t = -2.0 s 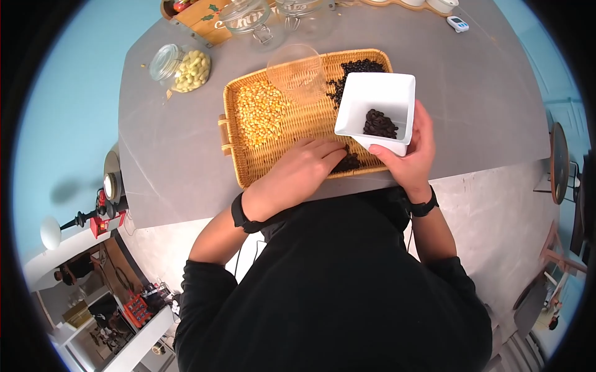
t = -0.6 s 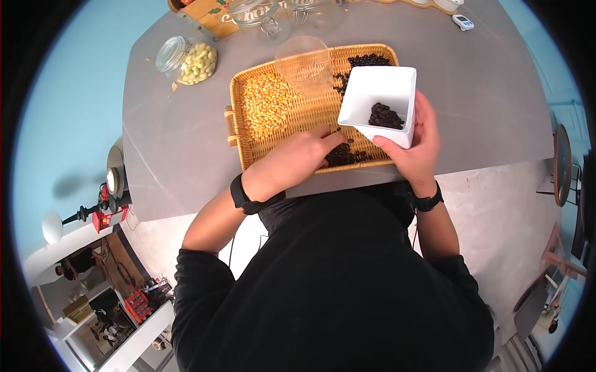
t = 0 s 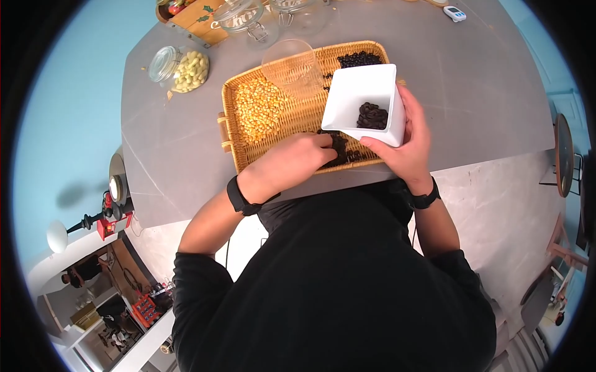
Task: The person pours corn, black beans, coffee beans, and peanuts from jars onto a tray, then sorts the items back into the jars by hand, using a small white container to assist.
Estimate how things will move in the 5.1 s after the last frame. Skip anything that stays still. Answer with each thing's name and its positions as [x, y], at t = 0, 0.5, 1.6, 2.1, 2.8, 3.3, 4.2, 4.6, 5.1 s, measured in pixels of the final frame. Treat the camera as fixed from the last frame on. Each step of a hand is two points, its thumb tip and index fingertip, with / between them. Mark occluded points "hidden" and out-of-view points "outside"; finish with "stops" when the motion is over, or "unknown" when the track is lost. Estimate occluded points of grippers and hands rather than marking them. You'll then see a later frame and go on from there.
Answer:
dark brown coffee beans: [339, 151] [329, 154] [336, 151] [347, 157] [340, 157] [336, 154] [327, 157] stops
left hand: [321, 160]/[333, 154] [328, 127]/[339, 114] [321, 152]/[330, 133] [331, 161]/[350, 146] [310, 163]/[335, 153] [323, 165]/[335, 160] [305, 120]/[324, 108] [356, 124]/[369, 116] [315, 157]/[327, 143]

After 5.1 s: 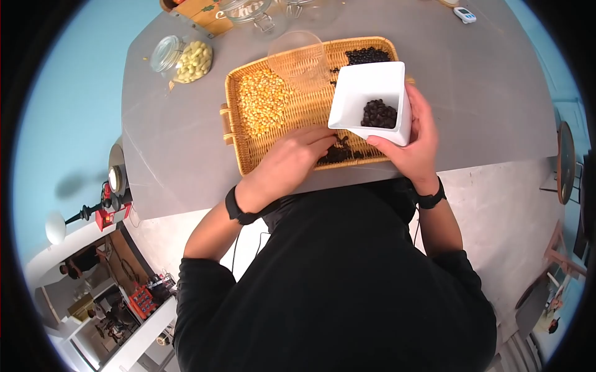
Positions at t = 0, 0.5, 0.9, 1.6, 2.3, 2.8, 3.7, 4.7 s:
dark brown coffee beans: [337, 153] [346, 157] [338, 154] [325, 150] [335, 151] [328, 152] [338, 152] [339, 153]
left hand: [319, 153]/[332, 139] [327, 158]/[346, 148] [356, 157]/[379, 152] [302, 160]/[326, 134] [324, 155]/[335, 151] [333, 120]/[344, 110] [331, 154]/[341, 139] [318, 165]/[325, 159]

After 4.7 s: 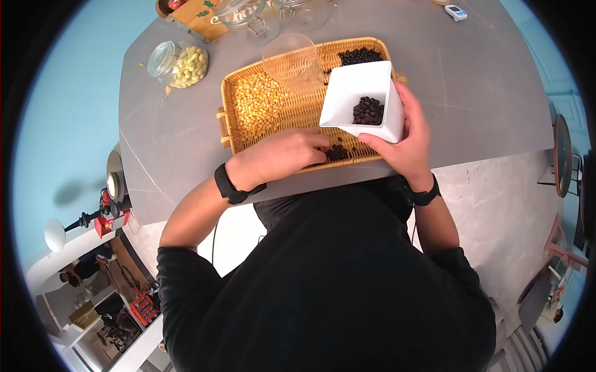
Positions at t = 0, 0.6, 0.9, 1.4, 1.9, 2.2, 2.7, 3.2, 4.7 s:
dark brown coffee beans: [335, 153] [335, 152] [334, 152] [332, 152] [332, 152] [332, 152] [332, 153] [331, 151] [320, 156]
left hand: [314, 165]/[321, 160] [314, 165]/[320, 160] [316, 161]/[322, 157] [300, 145]/[305, 136] [349, 124]/[354, 115] [284, 146]/[284, 140] [316, 153]/[320, 145] [317, 153]/[326, 133] [330, 127]/[346, 118]
right hand: [358, 136]/[391, 82] [357, 136]/[390, 82] [356, 136]/[389, 82] [356, 137]/[389, 83] [355, 140]/[387, 84] [356, 140]/[386, 84] [356, 137]/[387, 82] [358, 136]/[391, 82] [355, 148]/[380, 88]

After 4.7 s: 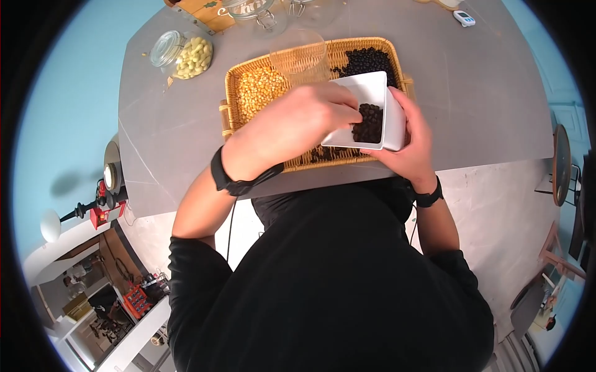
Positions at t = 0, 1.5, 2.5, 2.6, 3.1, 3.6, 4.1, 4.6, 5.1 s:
dark brown coffee beans: [325, 153] [347, 152] [326, 152] [326, 152] [326, 152] [344, 149] [352, 153] [343, 149] [366, 126]
left hand: [336, 125]/[354, 117] [331, 157]/[335, 155] [298, 126]/[309, 117] [321, 122]/[333, 112] [297, 150]/[301, 132] [338, 150]/[351, 135] [341, 151]/[346, 147] [330, 150]/[336, 145] [350, 123]/[360, 120]
right hand: [360, 147]/[388, 89] [362, 136]/[398, 85] [359, 139]/[392, 86] [358, 140]/[391, 86] [359, 139]/[391, 85] [363, 135]/[397, 83] [361, 136]/[396, 84] [361, 136]/[394, 84] [359, 142]/[387, 86]

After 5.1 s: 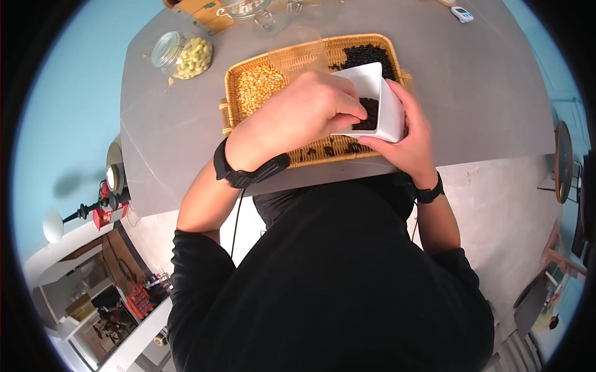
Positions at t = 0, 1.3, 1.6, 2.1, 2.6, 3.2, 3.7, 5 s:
dark brown coffee beans: [361, 118] hidden hidden hidden hidden [331, 148] [338, 144] [332, 146]
left hand: [347, 118]/[358, 115] [336, 152]/[354, 146] [331, 154]/[351, 147] [334, 154]/[352, 149] [317, 155]/[339, 143] [322, 152]/[340, 139] [325, 155]/[332, 151] [306, 123]/[308, 113]

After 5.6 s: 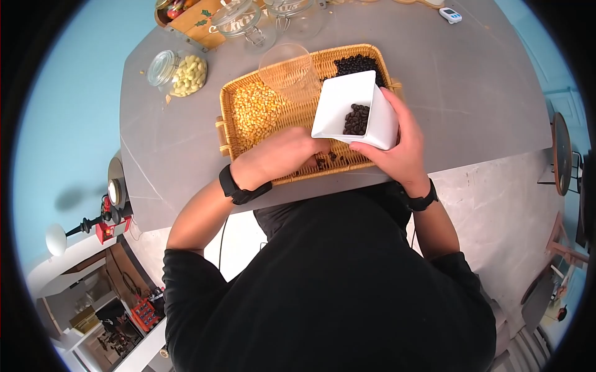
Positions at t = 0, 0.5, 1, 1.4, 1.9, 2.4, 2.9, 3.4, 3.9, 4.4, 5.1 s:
dark brown coffee beans: [322, 161] [325, 161] [327, 162] [333, 154] [342, 142] [352, 127] [356, 121] [356, 121] [355, 120] [355, 123] [362, 116]
left hand: [311, 163]/[321, 154] [331, 162]/[343, 158] [319, 162]/[333, 154] [321, 164]/[326, 163] [314, 165]/[321, 161] [332, 121]/[346, 121] [313, 157]/[322, 145] [310, 160]/[315, 154] [308, 162]/[311, 156] [331, 125]/[338, 118] [309, 147]/[315, 137]

